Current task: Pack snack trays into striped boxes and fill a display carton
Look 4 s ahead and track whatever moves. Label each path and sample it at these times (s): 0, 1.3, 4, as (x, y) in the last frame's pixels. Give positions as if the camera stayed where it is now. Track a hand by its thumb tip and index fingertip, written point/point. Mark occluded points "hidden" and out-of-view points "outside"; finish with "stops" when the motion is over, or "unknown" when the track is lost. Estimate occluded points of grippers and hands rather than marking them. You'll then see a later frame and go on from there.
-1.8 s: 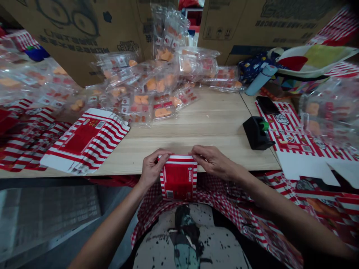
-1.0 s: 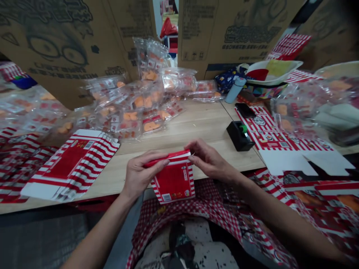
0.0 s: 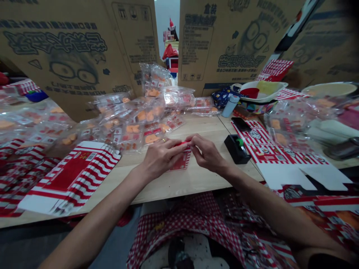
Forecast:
red striped snack box: (181, 156) (197, 162) outside
red striped snack box: (68, 174) (68, 174) (81, 174)
left hand: (180, 152)/(186, 147) (196, 152)/(196, 152) (84, 183)/(69, 174)
right hand: (194, 149)/(191, 150) (244, 149)/(248, 150) (178, 184)/(176, 175)

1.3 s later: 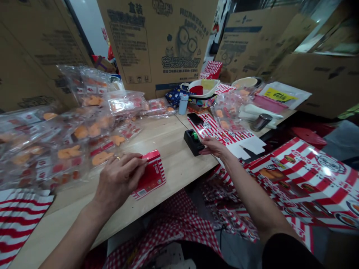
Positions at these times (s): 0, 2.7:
red striped snack box: (14, 220) outside
left hand: (143, 166)/(145, 165) outside
right hand: (198, 144)/(202, 144) (137, 205)/(135, 194)

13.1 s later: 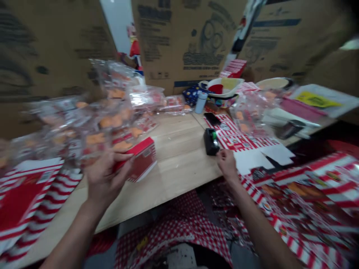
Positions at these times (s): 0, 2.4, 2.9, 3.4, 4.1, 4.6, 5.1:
red striped snack box: (139, 161) (113, 194) (138, 220) (141, 236) (137, 242) stops
clear wrapped snack tray: hidden (157, 117) (136, 142) (136, 151) (137, 164) (140, 170) (140, 192)
left hand: (131, 161)/(130, 159) (123, 160)/(120, 154) (124, 179)/(124, 170) (114, 202)/(120, 202) (109, 204)/(109, 201) (116, 208)/(113, 189) (118, 207)/(120, 204)

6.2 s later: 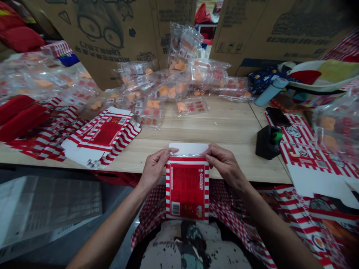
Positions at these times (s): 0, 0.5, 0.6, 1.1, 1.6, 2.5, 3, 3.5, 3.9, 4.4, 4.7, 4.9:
red striped snack box: (187, 186) (186, 188) (185, 188) (185, 189) (184, 191) (186, 191) (187, 190) (186, 190) (186, 185) (210, 141) stops
left hand: (170, 153)/(174, 154) (173, 157)/(172, 157) (172, 155)/(172, 145) (174, 162)/(176, 158) (177, 163)/(180, 159) (171, 162)/(174, 162) (177, 160)/(176, 160) (180, 160)/(180, 158) (186, 165)/(186, 159) (216, 134)/(221, 129) (219, 139)/(222, 134) (220, 140)/(225, 136)
right hand: (205, 157)/(203, 162) (203, 159)/(202, 162) (202, 157)/(198, 148) (201, 161)/(200, 165) (196, 165)/(192, 162) (199, 161)/(203, 164) (206, 163)/(209, 161) (204, 165)/(205, 165) (209, 162)/(211, 163) (280, 142)/(281, 141) (277, 142)/(278, 144) (279, 150)/(282, 152)

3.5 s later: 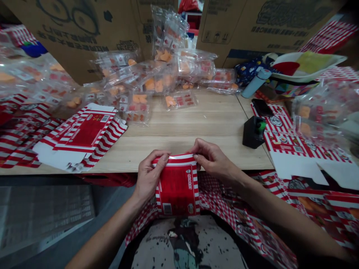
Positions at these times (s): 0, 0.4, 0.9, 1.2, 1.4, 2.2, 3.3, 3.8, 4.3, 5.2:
red striped snack box: (177, 185) (176, 180) (199, 135) (199, 136) (200, 136) (200, 132) outside outside stops
red striped snack box: (87, 132) (87, 132) (87, 132) (87, 132) (87, 132) (87, 132) (87, 132) (87, 132) (107, 130) (163, 127)
left hand: (168, 156)/(169, 154) (174, 161)/(174, 155) (203, 127)/(207, 122) (206, 131)/(209, 127) (207, 133)/(211, 128) (203, 135)/(203, 127) outside unknown
right hand: (192, 159)/(194, 159) (197, 155)/(199, 157) (264, 131)/(264, 130) (261, 132)/(262, 134) (263, 139)/(265, 141) (214, 130)/(214, 113) unknown

